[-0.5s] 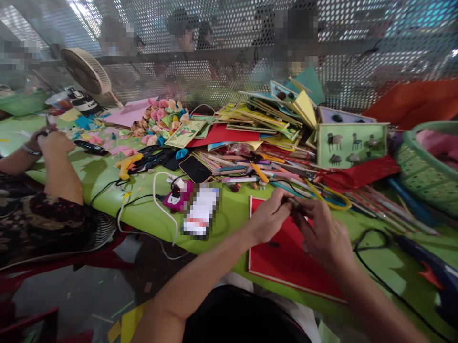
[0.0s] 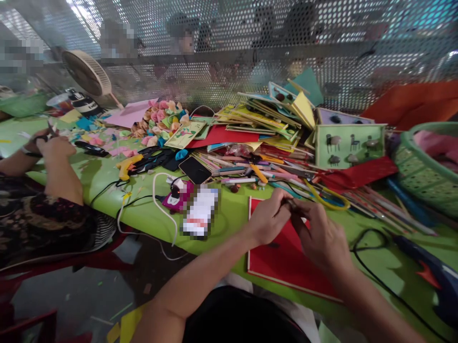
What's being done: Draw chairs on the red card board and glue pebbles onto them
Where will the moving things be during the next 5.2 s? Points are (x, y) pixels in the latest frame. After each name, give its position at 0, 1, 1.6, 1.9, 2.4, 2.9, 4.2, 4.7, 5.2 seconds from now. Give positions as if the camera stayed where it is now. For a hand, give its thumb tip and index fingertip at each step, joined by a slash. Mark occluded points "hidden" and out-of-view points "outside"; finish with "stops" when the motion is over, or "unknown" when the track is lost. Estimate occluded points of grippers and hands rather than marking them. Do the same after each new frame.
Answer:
small grey-brown pebble: (290, 204) (288, 202) (284, 199) (291, 200) (289, 201) (291, 202) (312, 204) (304, 236) (293, 188)
left hand: (289, 206)/(291, 205) (290, 204)/(291, 204) (288, 204)/(291, 204) (296, 199)/(287, 200) (288, 204)/(286, 206) (290, 202)/(285, 206) (288, 200)/(295, 196) (288, 243)/(305, 229) unknown

